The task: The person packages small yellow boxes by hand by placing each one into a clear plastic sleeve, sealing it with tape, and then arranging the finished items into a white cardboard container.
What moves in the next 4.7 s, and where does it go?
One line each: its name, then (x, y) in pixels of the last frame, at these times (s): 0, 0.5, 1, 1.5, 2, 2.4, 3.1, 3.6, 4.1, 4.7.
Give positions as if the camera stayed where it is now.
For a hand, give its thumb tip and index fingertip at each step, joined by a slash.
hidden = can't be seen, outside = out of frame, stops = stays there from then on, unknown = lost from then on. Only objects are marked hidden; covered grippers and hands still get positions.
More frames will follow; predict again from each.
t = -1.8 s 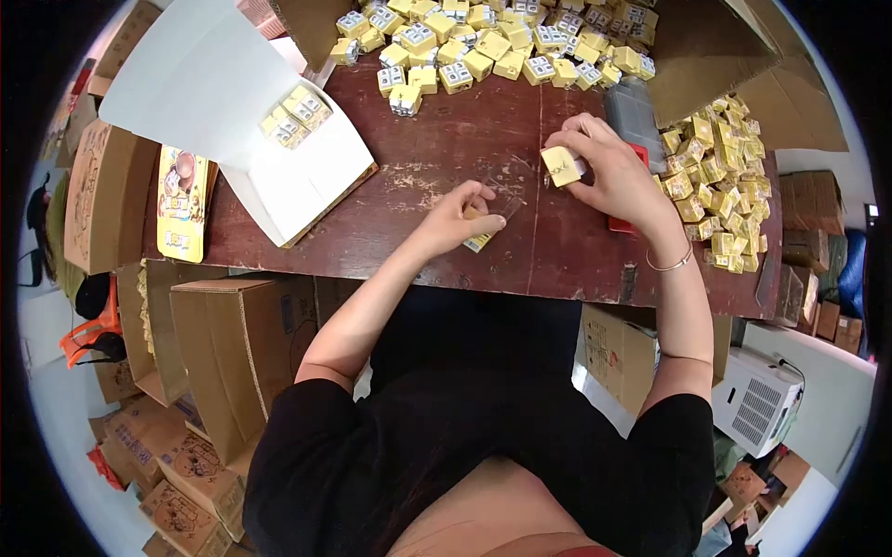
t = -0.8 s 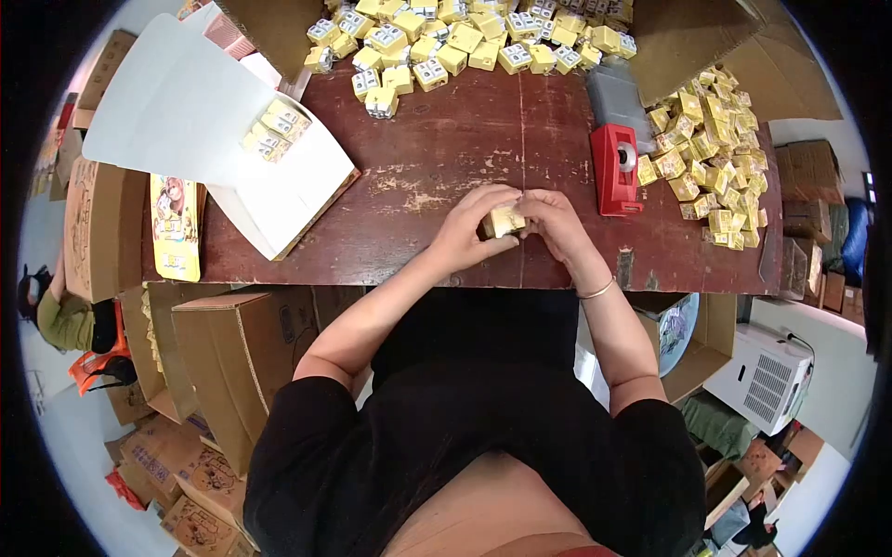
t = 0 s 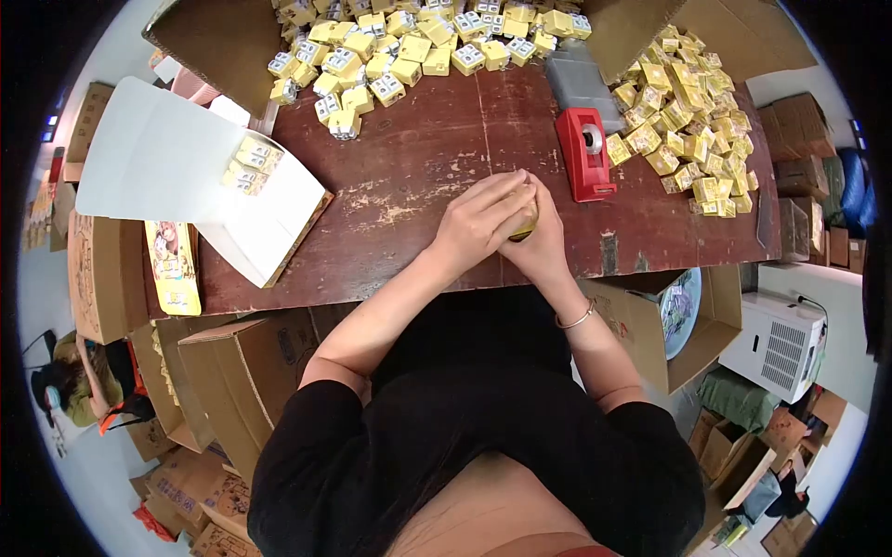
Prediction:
clear plastic sleeve: (520, 216) (545, 204) (558, 210) (566, 209) (594, 216) (584, 213) (574, 213) (571, 198) (586, 203) (543, 191)
small yellow printed box: hidden hidden hidden (571, 226) hidden hidden (560, 221) (560, 190) (583, 202) (546, 191)
yellow box with white buttons: (523, 223) (547, 205) (562, 211) (565, 205) (596, 216) (585, 213) (581, 210) (584, 219) hidden hidden
left hand: (525, 212)/(530, 187) (548, 187)/(553, 165) (558, 213)/(568, 184) (566, 231)/(563, 201) (587, 240)/(592, 200) (578, 235)/(584, 196) (571, 235)/(572, 188) (574, 211)/(569, 176) (586, 231)/(596, 185) (533, 199)/(543, 165)
right hand: (491, 229)/(526, 172) (513, 212)/(551, 162) (518, 220)/(557, 167) (603, 221)/(605, 193) (615, 190)/(613, 186) (610, 206)/(608, 206) (574, 216)/(576, 204) (612, 205)/(605, 200) (603, 202)/(599, 200) (552, 207)/(548, 220)

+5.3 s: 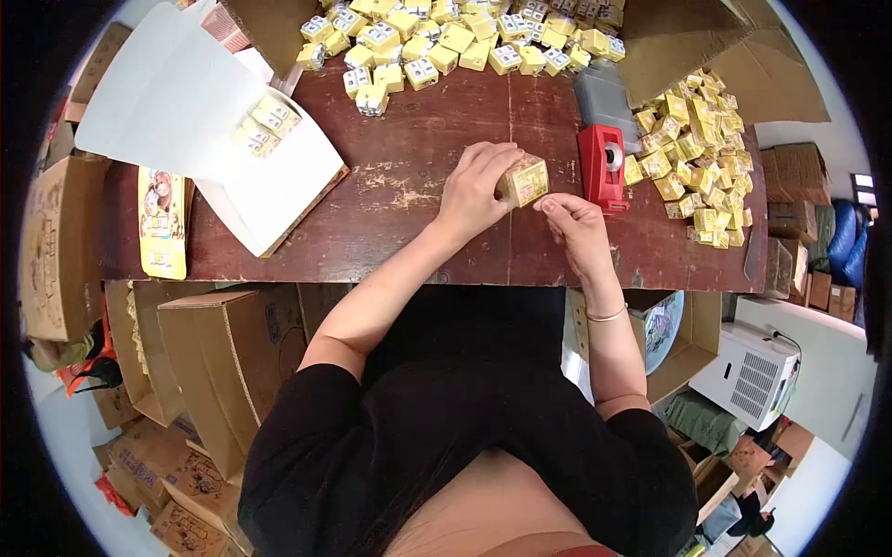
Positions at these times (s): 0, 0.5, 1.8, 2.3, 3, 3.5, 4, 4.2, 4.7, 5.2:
clear plastic sleeve: (523, 181) (518, 185) (223, 174) stops
clear plastic sleeve: hidden hidden hidden hidden (519, 158) (509, 183) (500, 160) (511, 167) (525, 223) (529, 224)
left hand: (514, 187)/(518, 153) (510, 190)/(515, 156) (247, 164)/(224, 182) (233, 173)/(209, 192) (493, 149)/(501, 147) (498, 188)/(503, 164) (497, 177)/(488, 143) (513, 198)/(504, 175) (527, 213)/(538, 195) (530, 198)/(542, 180)
right hand: (544, 204)/(534, 206) (517, 211)/(515, 209) (314, 167)/(292, 137) (600, 93)/(605, 100) (526, 188)/(535, 178) (511, 213)/(519, 163) (515, 184)/(514, 151) (520, 192)/(517, 173) (500, 238)/(510, 182) (503, 243)/(511, 194)

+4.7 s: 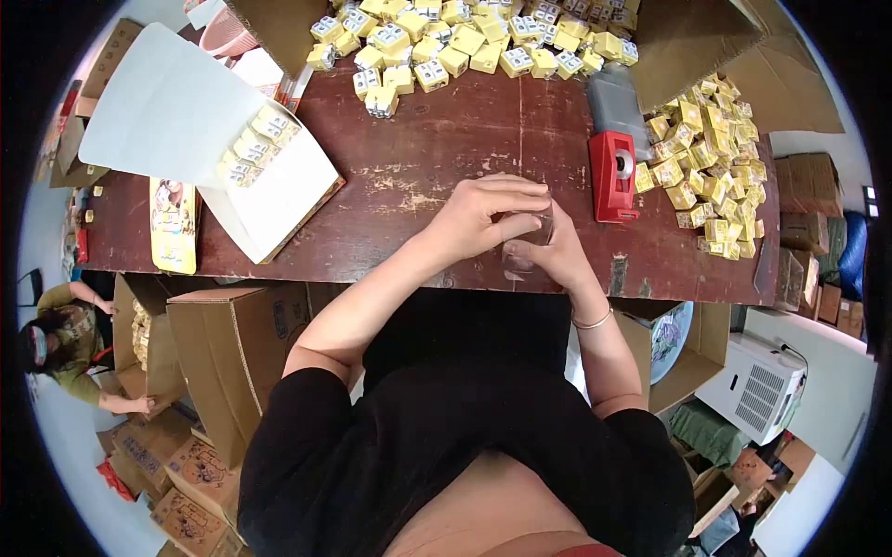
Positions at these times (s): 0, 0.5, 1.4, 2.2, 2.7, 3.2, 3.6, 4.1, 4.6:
clear plastic sleeve: (530, 233) (534, 233) (605, 217) (583, 268) (513, 200) (453, 191) (432, 182) (465, 190) (456, 191)
small yellow printed box: hidden hidden hidden hidden (675, 168) (540, 206) (528, 203) (479, 154) (475, 179)
left hand: (531, 222)/(544, 204) (535, 207)/(547, 189) (580, 223)/(584, 166) (579, 246)/(609, 250) (513, 209)/(513, 183) (440, 186)/(468, 186) (442, 199)/(435, 167) (471, 231)/(464, 187) (456, 202)/(439, 170)
right hand: (505, 246)/(516, 190) (508, 251)/(518, 202) (595, 228)/(596, 199) (677, 204)/(678, 200) (669, 183)/(692, 168) (556, 212)/(538, 185) (516, 207)/(543, 176) (487, 171)/(485, 136) (497, 190)/(488, 158)

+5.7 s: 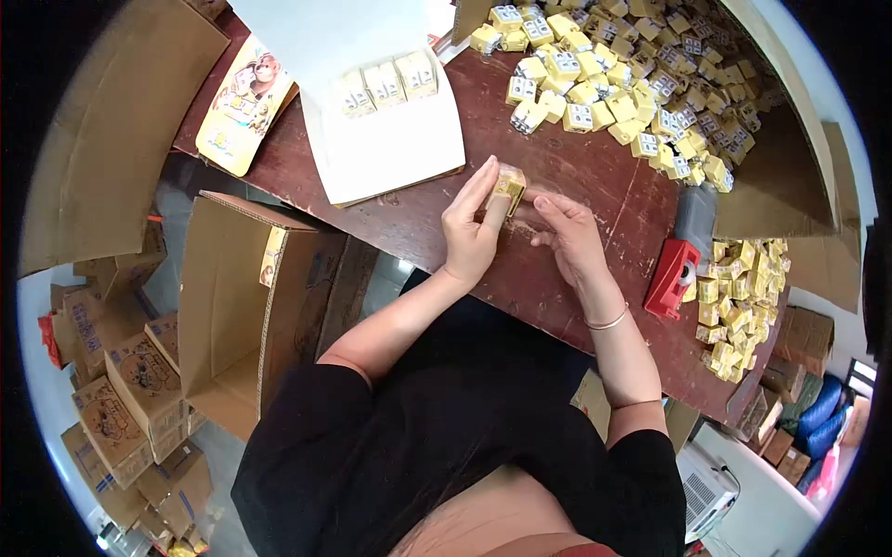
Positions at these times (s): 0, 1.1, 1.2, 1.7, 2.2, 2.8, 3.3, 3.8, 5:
clear plastic sleeve: (505, 196) (523, 236) (534, 235) (587, 255) (596, 263) (591, 261) (591, 277) (610, 298) (635, 324)
small yellow printed box: (509, 187) (515, 255) (523, 254) (570, 272) (578, 273) hidden hidden hidden hidden
yellow box with white buttons: (528, 117) (599, 231) (614, 239) (645, 261) (672, 263) (586, 260) (589, 276) (606, 298) (631, 324)
left hand: (508, 196)/(495, 162) (519, 218)/(535, 223) (535, 225)/(544, 222) (590, 259)/(596, 243) (602, 283)/(600, 255) (596, 288)/(598, 242) (596, 289)/(619, 262) (618, 300)/(634, 284) (650, 320)/(664, 309)
right hand: (540, 198)/(523, 190) (603, 246)/(598, 213) (616, 256)/(613, 223) (648, 274)/(654, 232) (678, 283)/(685, 250) (628, 274)/(623, 273) (601, 267)/(600, 277) (586, 296)/(628, 267) (605, 317)/(652, 293)

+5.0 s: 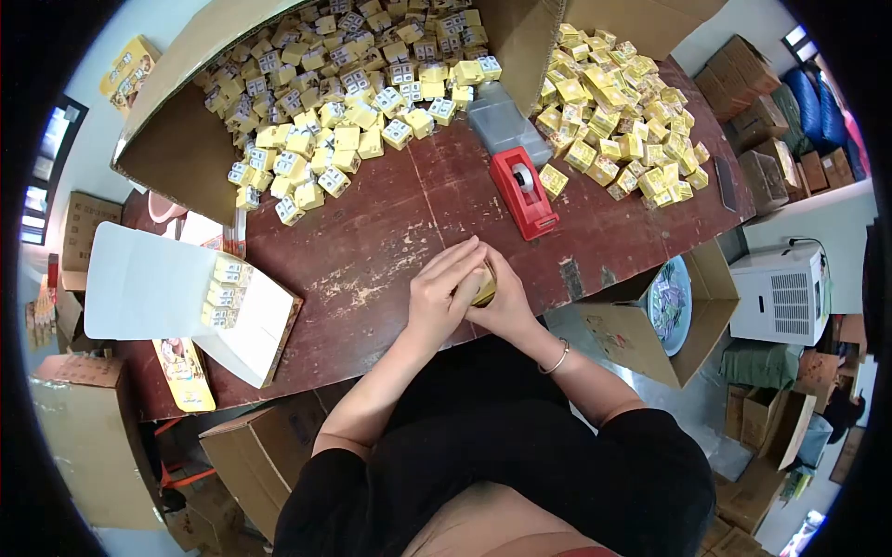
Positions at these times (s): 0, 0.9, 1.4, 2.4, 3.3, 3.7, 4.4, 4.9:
clear plastic sleeve: (479, 284) (533, 250) (534, 249) (515, 246) (499, 235) (468, 246) (266, 370) (190, 341)
small yellow printed box: hidden hidden hidden (501, 245) (501, 232) (473, 244) (281, 374) hidden
yellow box with white buttons: (482, 285) (534, 249) (535, 249) (533, 250) hidden hidden (252, 365) (183, 341)
left hand: (479, 271)/(481, 250) (539, 271)/(533, 233) (538, 271)/(534, 232) (507, 270)/(481, 216) (513, 257)/(501, 223) (468, 255)/(460, 224) (263, 363)/(257, 336) (194, 347)/(175, 326)
right hand: (459, 302)/(477, 241) (544, 214)/(544, 211) (555, 232)/(551, 234) (522, 259)/(522, 234) (557, 237)/(559, 238) (487, 254)/(483, 257) (318, 378)/(273, 352) (297, 360)/(277, 351)

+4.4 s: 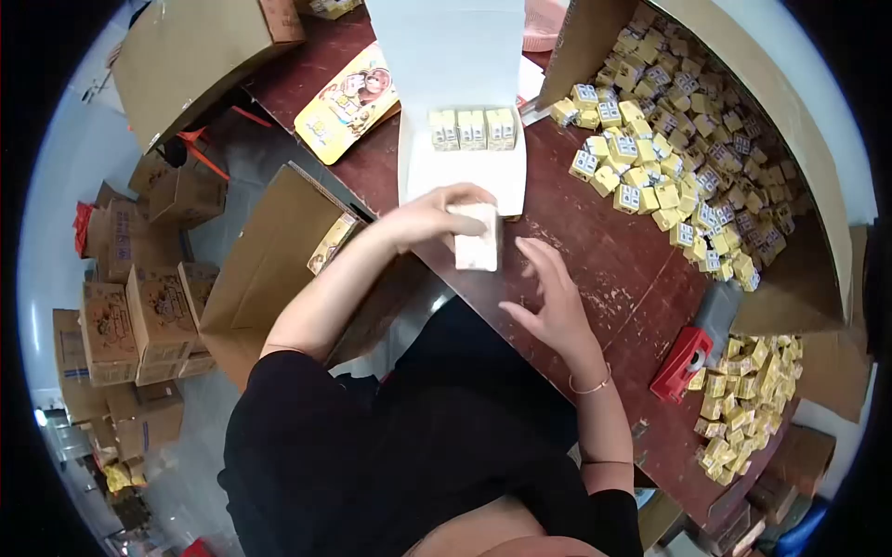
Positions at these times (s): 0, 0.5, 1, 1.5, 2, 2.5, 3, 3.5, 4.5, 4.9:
clear plastic sleeve: (475, 237) (419, 115) (435, 125) (439, 131) (442, 137) stops
yellow box with white buttons: (475, 220) (419, 108) (436, 121) (440, 127) stops
clear plastic sleeve: hidden hidden hidden hidden hidden hidden (666, 309) (666, 330) (641, 348) (649, 360)
left hand: (484, 233)/(493, 206) (414, 122)/(425, 89) (427, 130)/(439, 104) (438, 127)/(439, 116) (470, 184)/(478, 150) (645, 317)/(661, 298) (661, 310)/(664, 312) (653, 327)/(667, 309) (646, 335)/(659, 320) (656, 362)/(680, 348)
right hand: (508, 303)/(517, 247) (458, 243)/(456, 217) (465, 225)/(462, 221) (470, 225)/(468, 223) (691, 272)/(706, 280) (712, 310)/(718, 317) (658, 344)/(678, 341) (642, 343)/(677, 326) (630, 349)/(666, 321) (624, 350)/(653, 331)

